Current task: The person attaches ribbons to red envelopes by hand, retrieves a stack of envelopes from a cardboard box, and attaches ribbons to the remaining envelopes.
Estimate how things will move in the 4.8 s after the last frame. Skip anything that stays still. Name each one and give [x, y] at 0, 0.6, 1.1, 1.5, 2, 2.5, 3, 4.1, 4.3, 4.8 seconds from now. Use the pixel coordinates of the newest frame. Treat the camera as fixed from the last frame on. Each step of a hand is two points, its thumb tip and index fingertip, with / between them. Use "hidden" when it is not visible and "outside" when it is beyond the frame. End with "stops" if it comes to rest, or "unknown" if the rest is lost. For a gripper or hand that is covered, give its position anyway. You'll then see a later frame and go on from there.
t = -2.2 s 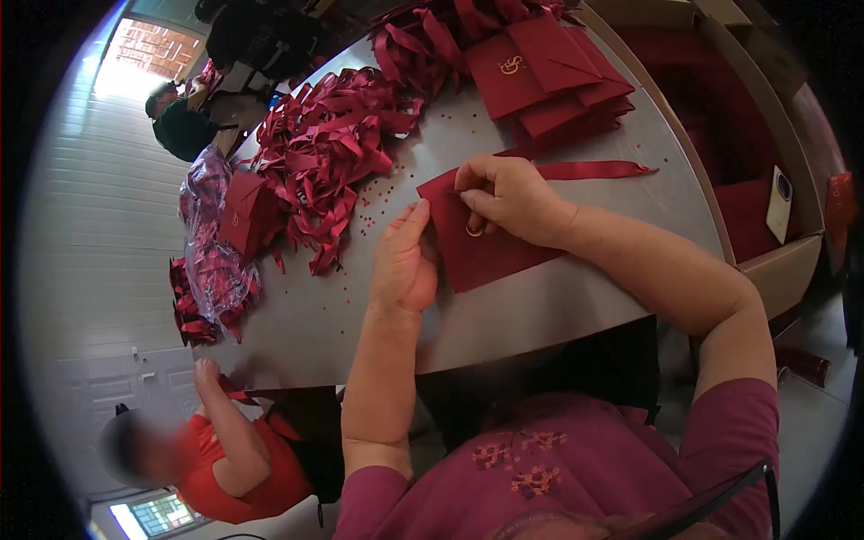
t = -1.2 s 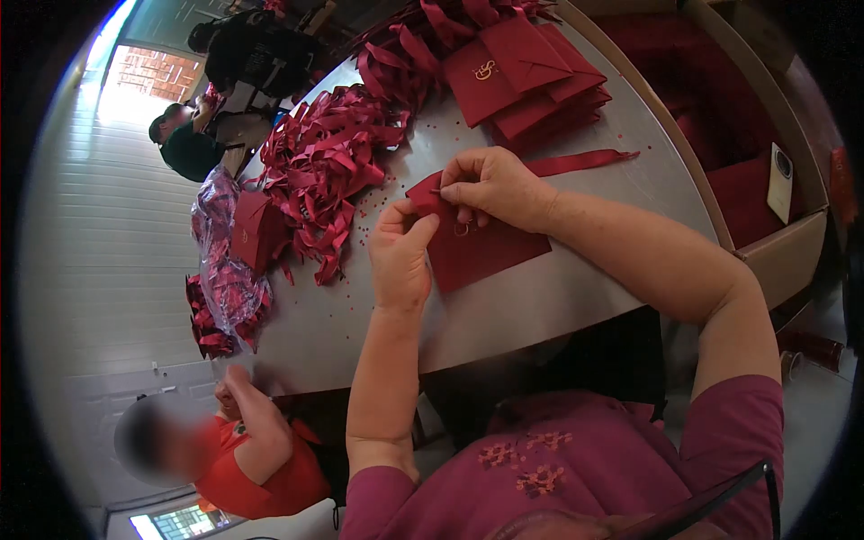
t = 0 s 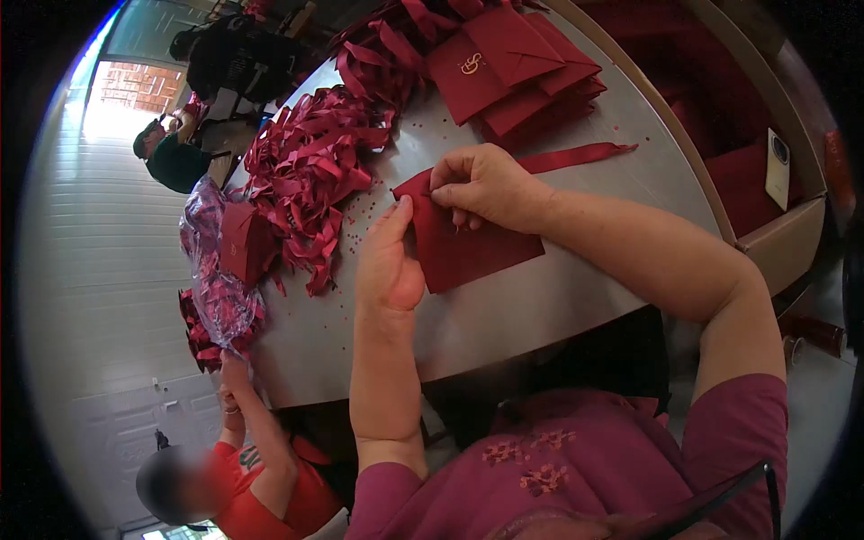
red paper envelope bag with gold logo: [468, 231] [463, 232] [462, 235] [463, 236] [462, 236] [441, 246] [436, 261] [447, 270] [410, 275] [410, 275]
red satin ribbon: [536, 163] [536, 162] [534, 163] [534, 163] [532, 163] [523, 164] [502, 154] [534, 150] [475, 196] [489, 164]
left hand: [407, 200]/[426, 187] [412, 210]/[417, 192] [410, 203]/[425, 188] [414, 207]/[423, 196] [402, 192]/[431, 184] [407, 215]/[404, 203] [413, 215]/[410, 207] [406, 227]/[401, 225] [395, 222]/[392, 222] [379, 218]/[377, 216]
right hand: [435, 196]/[437, 196] [436, 196]/[438, 196] [434, 197]/[435, 197] [434, 200]/[435, 199] [434, 197]/[436, 194] [428, 212]/[428, 208] [426, 216]/[430, 208] [455, 237]/[423, 200] [498, 206]/[461, 180] [595, 135]/[590, 120]

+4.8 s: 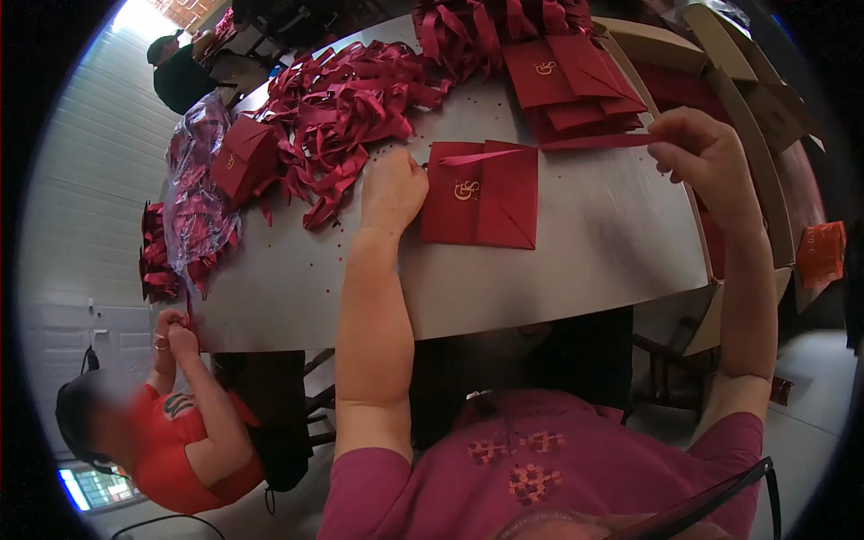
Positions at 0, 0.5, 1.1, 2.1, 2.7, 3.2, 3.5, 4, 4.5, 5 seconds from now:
red paper envelope bag with gold logo: [481, 194] [469, 157] [483, 141] [490, 145] [494, 146] [488, 148] [489, 150] [492, 151] [496, 157] [501, 159]
red satin ribbon: [553, 146] [507, 98] [498, 128] [509, 122] [512, 119] [509, 116] [510, 113] [514, 113] [520, 113] [539, 119]
left hand: [413, 168]/[408, 167] [413, 160]/[403, 162] [439, 161]/[436, 157] [449, 166]/[442, 149] [461, 170]/[455, 146] [446, 149]/[442, 153] [462, 162]/[456, 158] [458, 166]/[462, 152] [467, 190]/[475, 177] [467, 192]/[485, 189]
right hand: [654, 147]/[652, 137] [616, 47]/[602, 33] [508, 154]/[497, 142] [492, 176]/[485, 171] [494, 179]/[491, 175] [490, 171]/[486, 169] [490, 171]/[489, 163] [488, 171]/[483, 164] [491, 184]/[487, 176] [524, 203]/[536, 183]

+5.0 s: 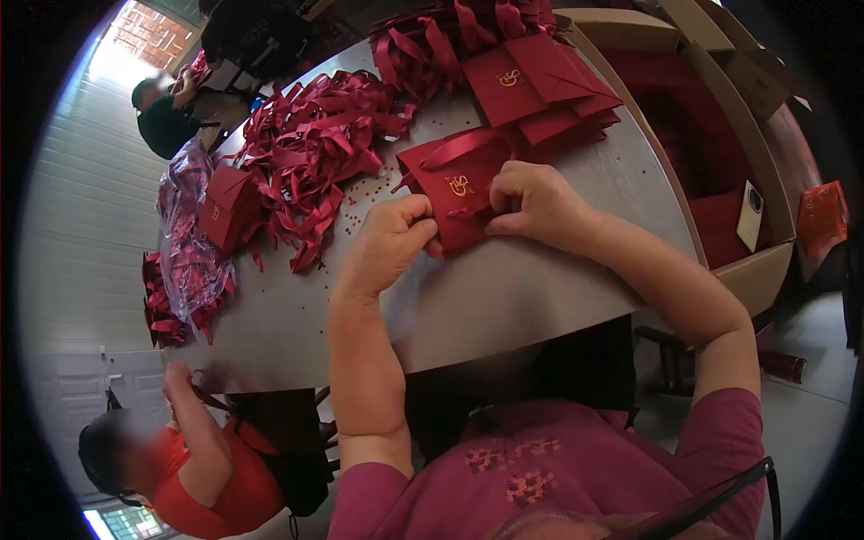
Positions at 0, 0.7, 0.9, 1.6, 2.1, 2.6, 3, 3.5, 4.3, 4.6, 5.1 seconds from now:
red paper envelope bag with gold logo: [464, 188] [465, 192] [467, 192] [446, 200] [443, 204] [446, 204] [445, 207] [448, 205] [447, 213] stops
red satin ribbon: [499, 138] [480, 172] [473, 168] [452, 164] [443, 168] [451, 168] [451, 172] [452, 187] [448, 170] [448, 179] [448, 187]
left hand: [434, 227]/[453, 220] [384, 215]/[375, 179] [403, 215]/[391, 173] [388, 203]/[384, 201] [384, 224]/[392, 217] [417, 252]/[404, 239] [412, 246]/[404, 239] [410, 243]/[401, 238] [401, 264]/[395, 251] [397, 273]/[383, 263] [392, 277]/[385, 272]
right hand: [495, 228]/[505, 206] [492, 182]/[503, 185] [475, 180]/[495, 170] [456, 160]/[441, 130] [444, 174]/[434, 143] [450, 163]/[440, 144] [438, 178]/[436, 147] [447, 185]/[450, 183] [453, 160]/[443, 143] [448, 168]/[438, 149] [446, 173]/[435, 152]

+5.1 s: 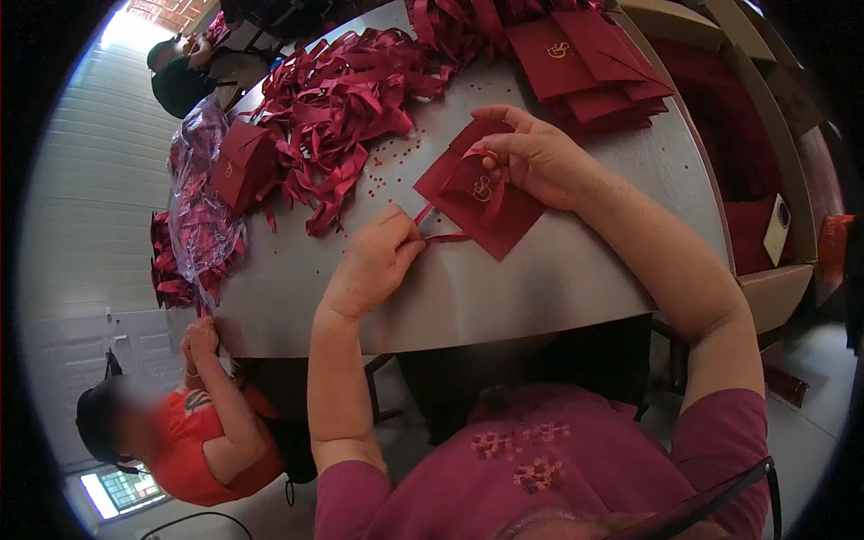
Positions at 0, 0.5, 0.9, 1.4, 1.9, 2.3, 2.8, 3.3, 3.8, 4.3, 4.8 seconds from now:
red paper envelope bag with gold logo: [485, 188] [484, 192] [484, 193] [478, 193] [452, 271] [472, 256] [467, 248] [492, 236] [505, 239] [527, 206] [524, 214]
red satin ribbon: [487, 155] [469, 175] [459, 217] [404, 225] [344, 293] [379, 279] [377, 261] [390, 194] stops
red satin ribbon: hidden hidden hidden hidden hidden [314, 214] [295, 125] [728, 223] [640, 230] [627, 201] [618, 199]
left hand: [418, 247]/[411, 240] [404, 277]/[399, 276] [384, 286]/[380, 284] [355, 279]/[354, 280] [318, 335]/[324, 336] [357, 293]/[356, 294] [375, 270]/[369, 272] [443, 228]/[427, 220] [459, 183]/[464, 183] [467, 168]/[470, 161] [467, 181]/[468, 166]
right hand: [487, 140]/[475, 116] [474, 161]/[464, 141] [474, 159]/[463, 145] [484, 275]/[443, 215] [399, 143]/[374, 141] [343, 212]/[338, 213] [238, 96]/[245, 107] [515, 80]/[510, 91] [504, 186]/[502, 179] [514, 162]/[513, 152] [506, 174]/[499, 165]

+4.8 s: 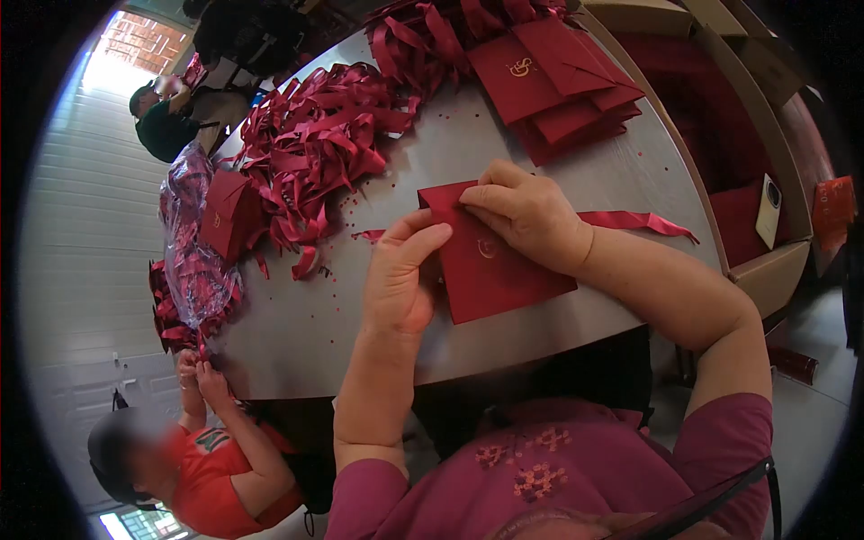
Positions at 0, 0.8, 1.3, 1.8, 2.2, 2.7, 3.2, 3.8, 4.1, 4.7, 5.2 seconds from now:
red paper envelope bag with gold logo: [495, 251] [480, 256] [478, 263] [504, 269] [508, 270] [491, 271] [491, 271] [494, 262] [502, 264] [549, 266] [538, 268]
red satin ribbon: [594, 219] [581, 231] [582, 222] [636, 234] [614, 235] [538, 224] [561, 203] [493, 202] [497, 206] [511, 199] [496, 204]
left hand: [438, 223]/[439, 206] [433, 225]/[439, 209] [436, 226]/[440, 208] [447, 234]/[459, 212] [445, 242]/[444, 236] [416, 243]/[412, 241] [408, 227]/[406, 226] [431, 260]/[426, 257] [434, 261]/[426, 251] [454, 271]/[440, 220] [452, 259]/[436, 224]
right hand: [478, 209]/[470, 201] [464, 227]/[460, 217] [460, 236]/[453, 226] [480, 218]/[477, 208] [502, 253]/[503, 213] [528, 258]/[526, 209] [723, 246]/[696, 193] [516, 246]/[503, 235] [496, 265]/[484, 258] [495, 271]/[499, 260] [496, 259]/[495, 264]

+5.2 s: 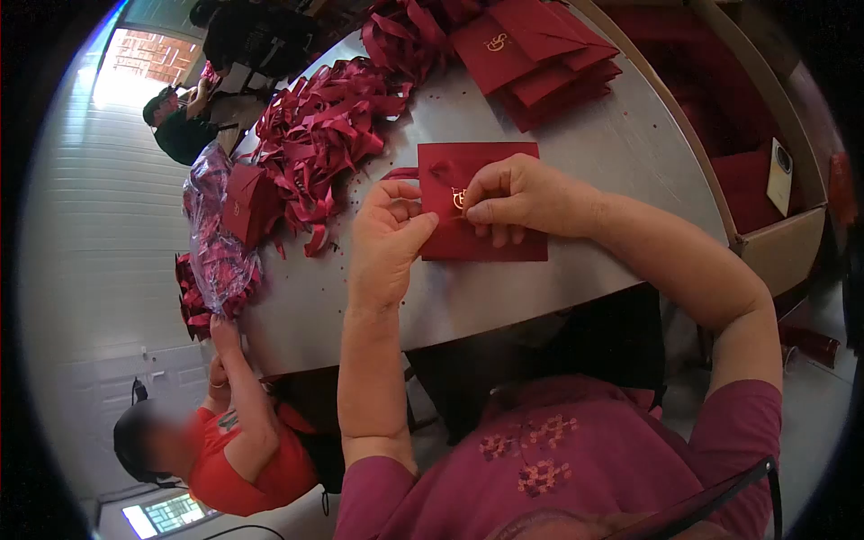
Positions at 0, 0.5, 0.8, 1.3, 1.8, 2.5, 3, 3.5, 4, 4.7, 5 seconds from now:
red paper envelope bag with gold logo: [482, 202] [472, 208] [462, 212] [463, 208] [463, 205] [482, 204] [488, 208] [469, 215] stops
red satin ribbon: [470, 165] [487, 162] [494, 160] [486, 161] [481, 157] [508, 168] [476, 163] [468, 182] [464, 185] [473, 200] [470, 200]
left hand: [434, 219]/[418, 189] [431, 223]/[428, 217] [434, 228]/[431, 227] [434, 229]/[432, 231] [423, 233]/[426, 224] [439, 252]/[452, 243] [432, 248]/[447, 235] [421, 259]/[417, 254] [385, 234]/[388, 221] [376, 215]/[374, 207] [396, 244]/[392, 231]
right hand: [473, 215]/[475, 222] [462, 233]/[465, 223] [462, 233]/[460, 224] [452, 241]/[458, 234] [461, 244]/[461, 245] [479, 130]/[481, 124] [463, 164]/[473, 165] [455, 181]/[457, 168] [449, 191]/[440, 168] [451, 201]/[437, 170] [449, 189]/[436, 166]

